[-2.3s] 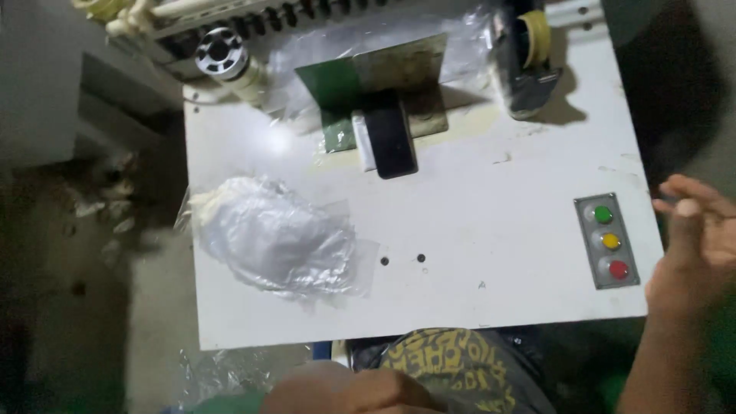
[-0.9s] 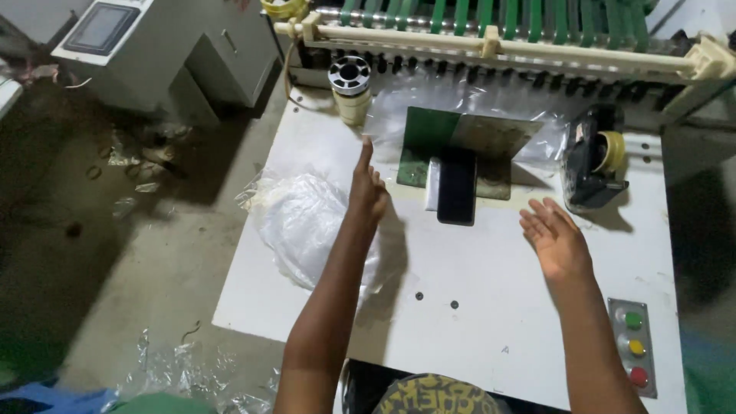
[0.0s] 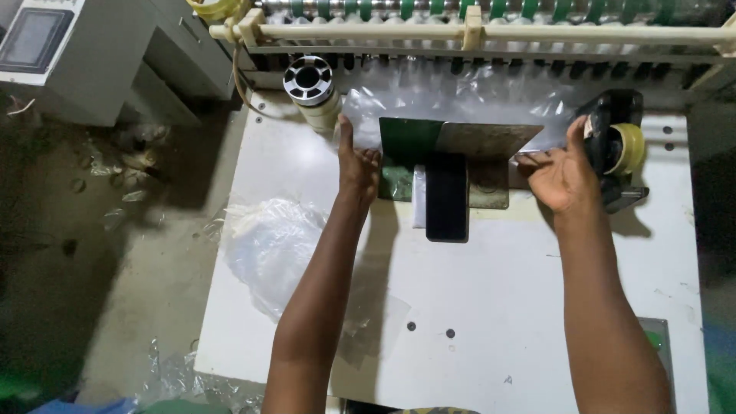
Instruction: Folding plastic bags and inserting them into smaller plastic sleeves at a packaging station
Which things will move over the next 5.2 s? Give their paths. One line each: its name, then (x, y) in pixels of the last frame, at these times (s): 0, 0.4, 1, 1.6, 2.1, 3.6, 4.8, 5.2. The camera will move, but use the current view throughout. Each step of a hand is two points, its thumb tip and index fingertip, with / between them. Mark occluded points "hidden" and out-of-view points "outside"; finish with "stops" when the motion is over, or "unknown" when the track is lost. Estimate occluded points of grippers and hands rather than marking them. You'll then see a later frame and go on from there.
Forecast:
stack of clear plastic bags: (385, 106) (390, 103) (313, 183) (479, 283) (485, 289) (445, 396) (460, 354) (506, 323)
stack of clear plastic bags: (523, 106) (524, 106) (557, 267) (568, 284) stops
small clear plastic sleeve: hidden hidden hidden hidden hidden hidden (365, 327) (447, 344)
left hand: (343, 108)/(363, 125) (397, 119)/(393, 113) (343, 206)/(314, 195) (476, 319)/(463, 264) (509, 346)/(473, 303) (430, 386)/(426, 371) (366, 342)/(372, 338) (425, 373)/(427, 357)
right hand: (582, 120)/(534, 130) (512, 115)/(515, 121) (594, 315)/(572, 295) (493, 309)/(500, 290) (485, 323)/(493, 315) (470, 405)/(448, 386) (458, 392)/(446, 351) (499, 364)/(498, 337)

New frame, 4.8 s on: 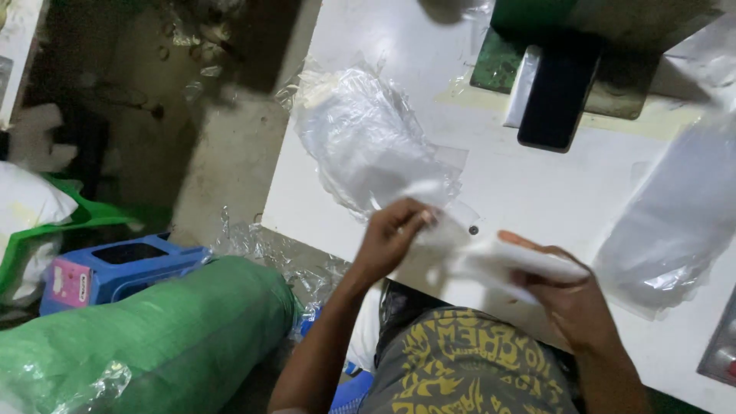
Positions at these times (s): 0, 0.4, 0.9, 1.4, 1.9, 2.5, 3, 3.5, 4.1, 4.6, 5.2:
stack of clear plastic bags: (517, 262) (581, 244) (511, 229) (522, 246) (534, 250) (524, 240) (505, 284) (506, 297) (542, 200) (542, 227) (568, 241)
small clear plastic sleeve: (428, 207) (519, 232) (496, 217) (522, 246) (534, 250) (524, 240) (507, 279) (506, 297) (542, 200) (542, 227) (568, 241)
left hand: (426, 221)/(434, 219) (489, 257)/(493, 243) (553, 251)/(553, 247) (558, 306)/(572, 284) (528, 265)/(524, 210) (507, 252)/(511, 215) (509, 264)/(503, 249) (514, 268)/(516, 269) (531, 228)/(572, 216) (549, 258)/(567, 247) (582, 276)/(603, 271)
right hand: (514, 287)/(511, 248) (568, 272)/(576, 246) (540, 258)/(537, 246) (547, 256)/(546, 265) (578, 239)/(582, 218) (533, 252)/(556, 213) (517, 266)/(514, 257) (529, 277)/(527, 284) outside outside (590, 285)/(600, 283)

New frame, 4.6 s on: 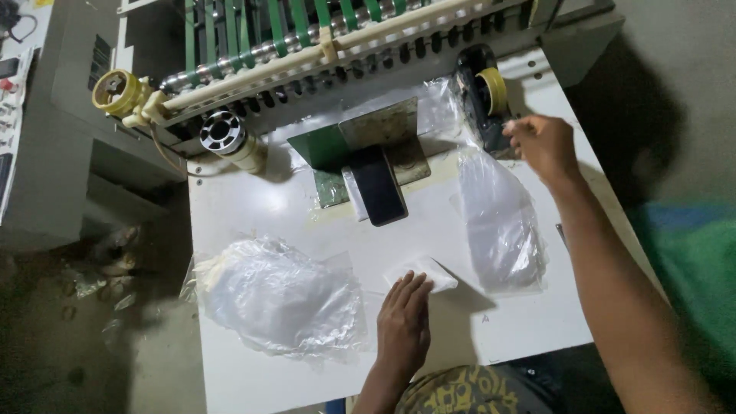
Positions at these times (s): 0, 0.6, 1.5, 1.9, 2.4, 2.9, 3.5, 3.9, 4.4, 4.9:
stack of clear plastic bags: (423, 277) (454, 273) (506, 262) stops
stack of clear plastic bags: (500, 221) (500, 221) (497, 215) (460, 222) (447, 365) (453, 387) (439, 296) (444, 327) (454, 287) (450, 264)
small clear plastic sleeve: (423, 277) (454, 273) (506, 262) stops
small clear plastic sleeve: hidden hidden hidden hidden hidden hidden hidden (300, 299) (318, 300) (367, 277)
left hand: (425, 300)/(432, 284) (460, 297)/(469, 285) (466, 224)/(448, 221) (446, 265)/(436, 255) (425, 379)/(429, 398) (428, 395)/(419, 360) (387, 308)/(389, 281) (319, 308)/(308, 299) (348, 318)/(353, 308) (381, 301)/(379, 272)
right hand: (509, 125)/(505, 134) (477, 298)/(483, 293) (499, 197)/(509, 213) (480, 291)/(473, 259) (472, 357)/(461, 342) (458, 362)/(435, 364) (438, 312)/(444, 300) (442, 347)/(421, 329) (433, 315)/(417, 288) (438, 279)/(429, 276)

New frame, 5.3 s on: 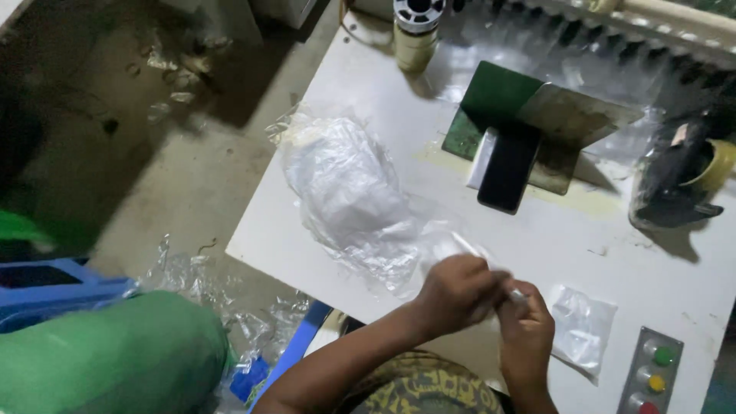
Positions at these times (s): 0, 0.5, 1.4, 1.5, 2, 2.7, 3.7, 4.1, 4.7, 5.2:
stack of clear plastic bags: (477, 267) (480, 289) (494, 286) (494, 289) (473, 333) (475, 345) (517, 276) (519, 284) (541, 291) (557, 331)
small clear plastic sleeve: (460, 253) (480, 289) (494, 286) (494, 289) (475, 326) (475, 345) (517, 276) (519, 284) (541, 291) (557, 331)
left hand: (505, 279)/(506, 279) (505, 328)/(521, 311) (479, 296)/(484, 259) (475, 293)/(484, 258) (473, 308)/(469, 295) (479, 314)/(478, 313) (492, 292)/(520, 290) (498, 304)/(523, 304) (538, 320)/(553, 319) (555, 301)/(561, 303)
right hand: (507, 292)/(510, 287) (519, 305)/(511, 305) (482, 307)/(495, 271) (492, 298)/(511, 264) (479, 317)/(484, 298) (488, 323)/(489, 332) (732, 187)/(714, 218) (725, 202)/(697, 213) (535, 327)/(542, 329) (555, 345)/(558, 350)

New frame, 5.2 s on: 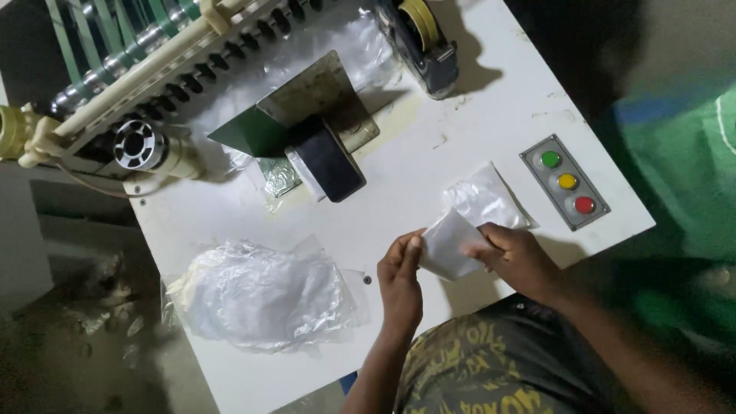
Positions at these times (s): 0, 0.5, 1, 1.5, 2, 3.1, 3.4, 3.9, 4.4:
stack of clear plastic bags: (489, 200) (483, 207) outside hidden hidden hidden hidden hidden hidden
stack of clear plastic bags: (452, 245) (480, 203) outside hidden hidden hidden hidden hidden hidden
small clear plastic sleeve: (489, 200) (483, 207) outside hidden hidden hidden hidden hidden hidden
small clear plastic sleeve: (452, 245) (480, 203) outside hidden hidden hidden hidden hidden hidden
stack of clear plastic bags: (224, 117) (224, 117) (224, 117) (224, 117) (235, 122) (213, 109) (146, 149) (301, 259) (384, 238)
stack of clear plastic bags: (351, 55) (351, 55) (351, 55) (351, 55) (347, 44) (344, 34) (390, 78) (440, 158) (440, 158)
left hand: (416, 238)/(428, 228) (457, 237)/(442, 221) (433, 238)/(443, 222) (286, 220)/(267, 205) (221, 150)/(227, 158) (223, 110)/(221, 118) (173, 151)/(154, 154) (322, 274)/(316, 258) (376, 268)/(368, 258)
right hand: (467, 250)/(476, 248) (490, 220)/(502, 232) outside/(715, 113) (446, 149)/(439, 131) (380, 39)/(374, 57) (346, 48)/(353, 36) (403, 82)/(397, 82) (457, 249)/(419, 176) (403, 235)/(400, 220)

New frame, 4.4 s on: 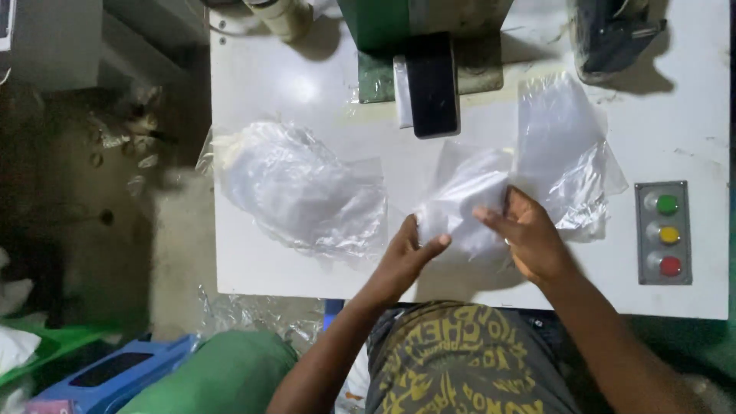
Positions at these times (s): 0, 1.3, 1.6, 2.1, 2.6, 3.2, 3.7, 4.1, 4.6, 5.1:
stack of clear plastic bags: (466, 205) (438, 284) (452, 239) (431, 228) (484, 218) (430, 260) (524, 210) (523, 187) (416, 198) (444, 213)
small clear plastic sleeve: hidden hidden hidden hidden (350, 207) (375, 242) (401, 184) (429, 201) (391, 184) (446, 212)
left hand: (454, 230)/(438, 216) (428, 285)/(428, 275) (431, 246)/(409, 211) (428, 228)/(414, 200) (347, 211)/(341, 215) (391, 281)/(397, 262) (400, 207)/(409, 198) (418, 237)/(428, 212) (442, 227)/(447, 216) (471, 252)/(475, 224)
right hand: (480, 211)/(483, 196) (470, 279)/(446, 282) (478, 248)/(478, 241) (440, 249)/(449, 219) (489, 224)/(497, 209) (462, 258)/(431, 236) (529, 213)/(525, 196) (518, 204)/(526, 186) (459, 227)/(466, 223) (497, 210)/(491, 199)

